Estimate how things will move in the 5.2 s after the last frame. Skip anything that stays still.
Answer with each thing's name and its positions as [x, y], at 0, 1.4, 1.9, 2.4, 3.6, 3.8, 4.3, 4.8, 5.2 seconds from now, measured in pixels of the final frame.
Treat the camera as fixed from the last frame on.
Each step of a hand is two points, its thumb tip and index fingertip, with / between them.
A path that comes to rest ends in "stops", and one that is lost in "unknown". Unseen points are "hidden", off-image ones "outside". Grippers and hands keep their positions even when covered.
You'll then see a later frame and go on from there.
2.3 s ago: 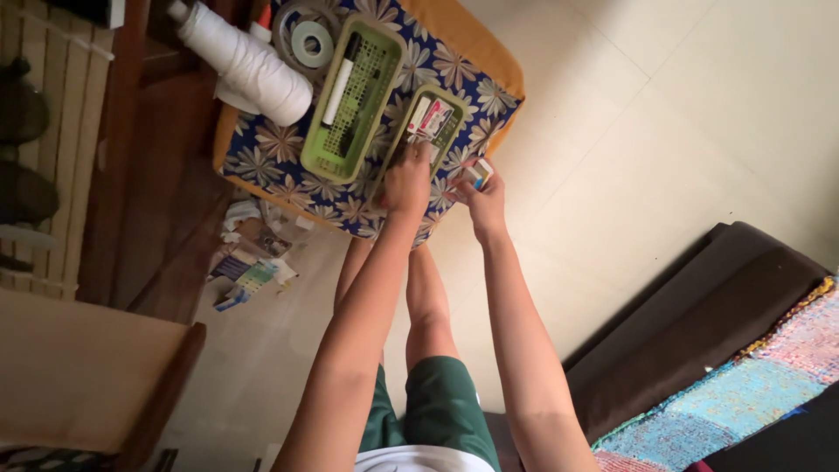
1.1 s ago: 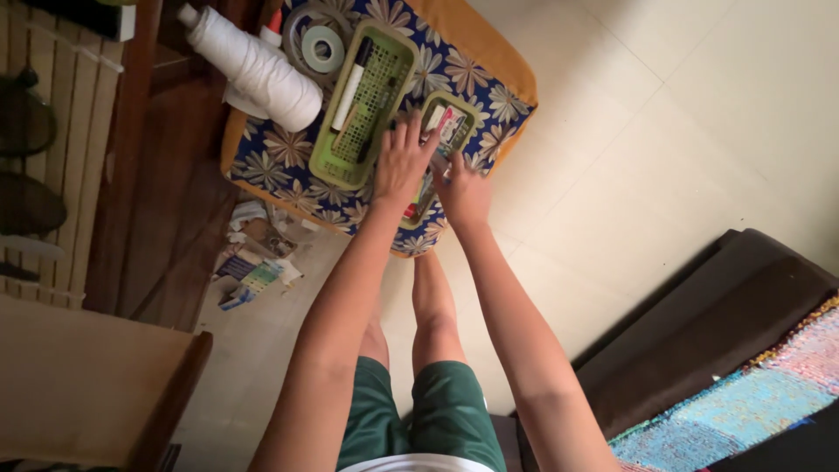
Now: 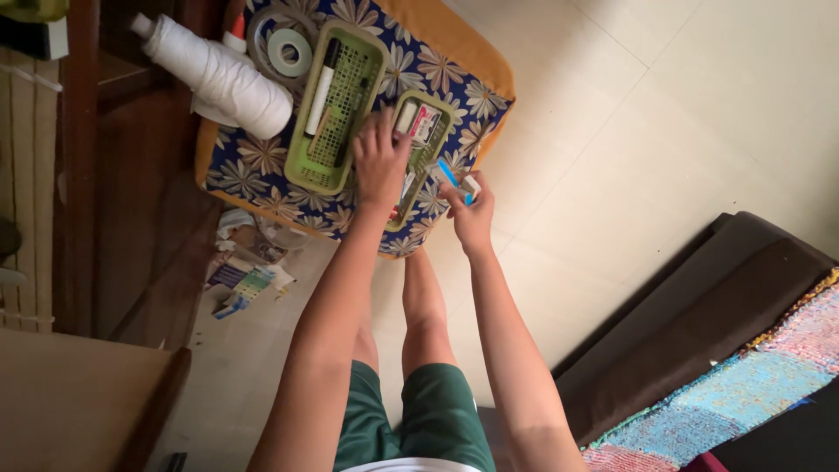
blue and white small box: [447, 173] [323, 185] [351, 183] [412, 229] [448, 215] [445, 212] [413, 216] hidden hidden
small yellow and white box: [471, 186] [363, 193] [392, 197] [441, 222] [478, 210] [474, 198] [437, 186] [449, 188] hidden
small black and white box: hidden hidden hidden hidden hidden [431, 121] [417, 170] [421, 155] [434, 163]
left hand: [403, 143]/[400, 136] [84, 163]/[76, 145] [13, 55]/[15, 29] [405, 246]/[410, 229] [433, 139]/[412, 101] [430, 142]/[413, 117] [410, 194]/[406, 159] [430, 169]/[413, 130] [425, 155]/[418, 139]
right hand: [443, 184]/[452, 182] [334, 197]/[332, 177] [360, 200]/[362, 174] [422, 231]/[421, 210] [463, 198]/[457, 199] [455, 190]/[451, 192] [409, 185]/[424, 170] [421, 193]/[434, 158] [431, 183]/[452, 168]

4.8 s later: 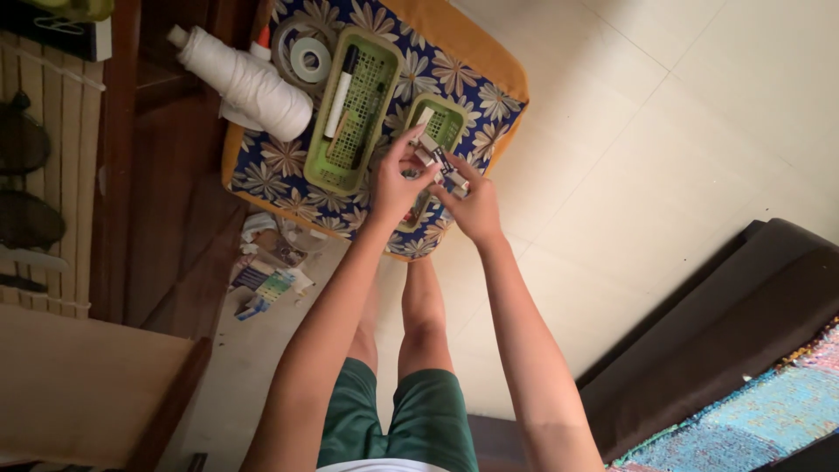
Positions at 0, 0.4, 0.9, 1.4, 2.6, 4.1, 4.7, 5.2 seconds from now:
blue and white small box: hidden hidden hidden hidden [471, 169] [375, 168] [324, 178] [464, 183]
small yellow and white box: [458, 182] hidden hidden hidden [495, 179] [404, 180] [358, 189] [450, 194]
small black and white box: [430, 149] [444, 157] [466, 131] [436, 116] stops
left hand: [439, 164]/[422, 126] [435, 150]/[427, 134] [425, 137]/[426, 128] [416, 135]/[419, 122] [427, 157]/[421, 145] [216, 120]/[209, 102] outside [331, 171]/[320, 153]
right hand: [430, 187]/[444, 153] [440, 178]/[461, 163] [463, 152]/[483, 137] [449, 133]/[455, 119] [480, 168]/[473, 160] [377, 183]/[378, 164] [331, 192]/[330, 183] [463, 184]/[472, 182]

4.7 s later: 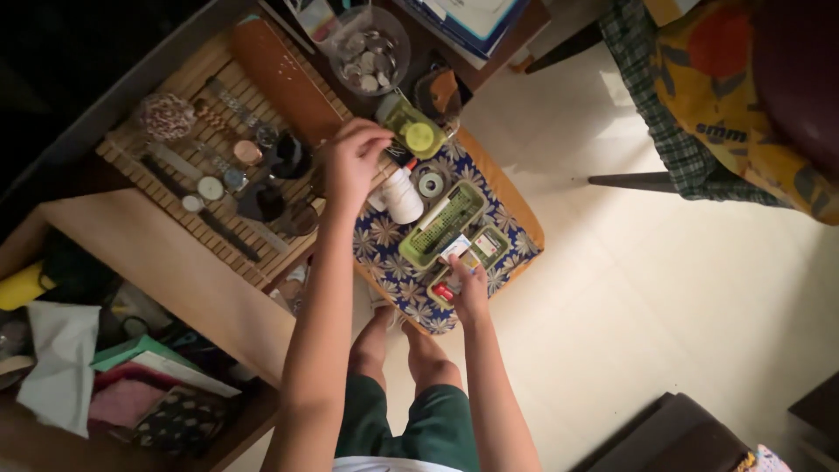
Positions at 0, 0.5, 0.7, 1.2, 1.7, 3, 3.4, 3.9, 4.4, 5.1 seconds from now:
blue and white small box: [455, 248] [508, 281] [505, 283] [472, 275] [493, 268] [488, 271] [486, 260] [483, 248] stops
small yellow and white box: [469, 260] [503, 283] [515, 291] [484, 286] [503, 282] hidden hidden [503, 275] hidden hidden
dark beaded bracelet: hidden hidden hidden hidden hidden hidden hidden hidden [447, 263] [432, 273]
left hand: [391, 139]/[391, 134] [465, 245]/[466, 234] [450, 238]/[449, 223] [383, 131]/[378, 125] [387, 133]/[386, 116] [407, 172]/[413, 159] [463, 265]/[462, 254] [468, 264]/[459, 255] [452, 271]/[446, 272] [438, 280]/[436, 280]
right hand: [454, 256]/[452, 252] [507, 281]/[512, 282] [499, 280]/[502, 282] [468, 280]/[472, 280] [488, 271]/[494, 272] [488, 271]/[496, 270] [488, 253]/[492, 247] [492, 274]/[497, 267] [486, 259]/[488, 247] [478, 259]/[480, 257]

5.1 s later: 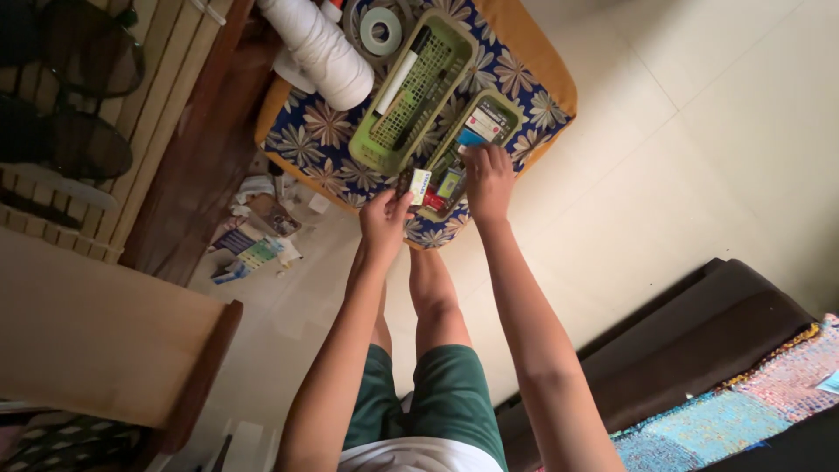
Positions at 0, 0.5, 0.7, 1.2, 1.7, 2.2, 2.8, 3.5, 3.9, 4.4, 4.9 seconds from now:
pale green staples box: [418, 186] [423, 197] [425, 200] [424, 192] [419, 188] [399, 186] [300, 185] hidden hidden outside outside
dark beaded bracelet: [402, 185] [406, 197] [409, 198] [407, 191] [402, 186] [381, 184] [273, 201] [259, 219] [162, 337] outside outside
left hand: [411, 194]/[411, 193] [414, 205]/[412, 204] [417, 207]/[415, 206] [417, 201]/[413, 199] [410, 196]/[408, 194] [389, 198]/[393, 191] [291, 212]/[302, 196] [272, 204]/[282, 220] [187, 372]/[168, 324] outside outside
right hand: [466, 156]/[468, 152] [473, 165]/[468, 156] [474, 161]/[466, 147] [468, 162]/[470, 151] [479, 167]/[475, 168] [465, 201]/[451, 188] [333, 168]/[320, 156] [387, 139]/[355, 156] [225, 315]/[201, 338] outside outside

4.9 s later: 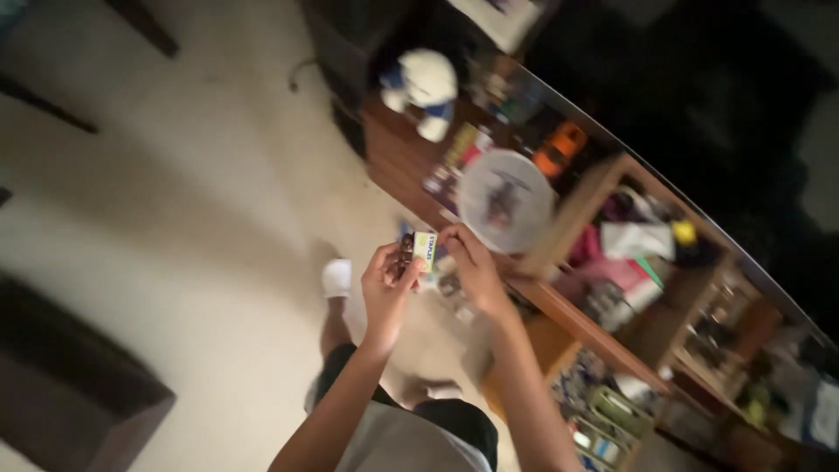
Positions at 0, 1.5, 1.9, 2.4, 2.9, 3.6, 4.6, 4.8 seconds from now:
pale green staples box: [423, 250] [430, 176] outside outside hidden hidden hidden hidden
dark beaded bracelet: [404, 253] [412, 168] [592, 444] [602, 471] [602, 446] [602, 421] [709, 387] [723, 358]
left hand: [419, 261]/[410, 247] [420, 181]/[418, 167] outside/[598, 438] outside [616, 427]/[625, 424] [606, 420]/[606, 419] [706, 385]/[700, 377] [716, 356]/[712, 344]
right hand: [450, 243]/[443, 239] [464, 209]/[463, 200] outside/[604, 467] outside outside [596, 449]/[598, 446] [615, 436]/[614, 438] [628, 427]/[628, 425]

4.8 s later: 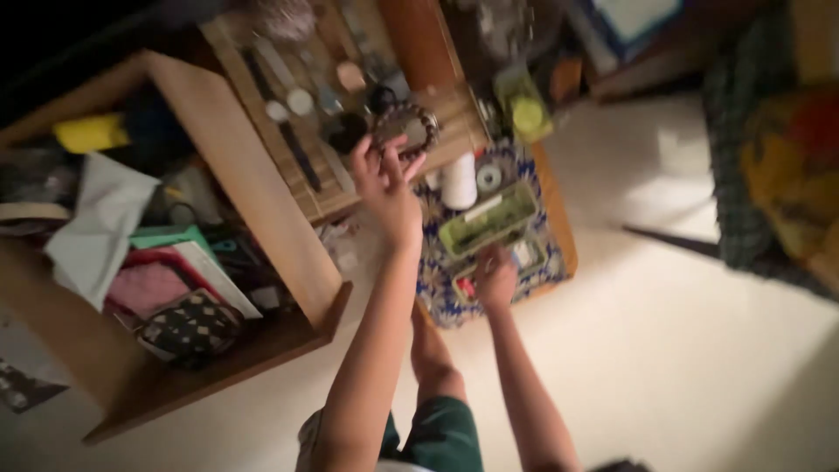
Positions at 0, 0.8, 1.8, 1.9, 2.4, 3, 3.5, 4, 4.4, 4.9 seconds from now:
left hand: [389, 151]/[377, 134] outside [491, 247]/[500, 243] [489, 268]/[496, 260] [478, 288]/[484, 279] [487, 277]/[480, 267] [480, 276]/[473, 271] [482, 280]/[476, 270] [485, 280]/[479, 277] [471, 282]/[467, 278]
right hand: [485, 253]/[484, 249] [511, 263]/[508, 257] [493, 301]/[506, 288] [494, 293]/[507, 284] [489, 296]/[514, 281] [511, 284]/[520, 270] [497, 278]/[499, 273] [501, 275]/[503, 262] [507, 276]/[510, 268] [501, 271]/[510, 260]

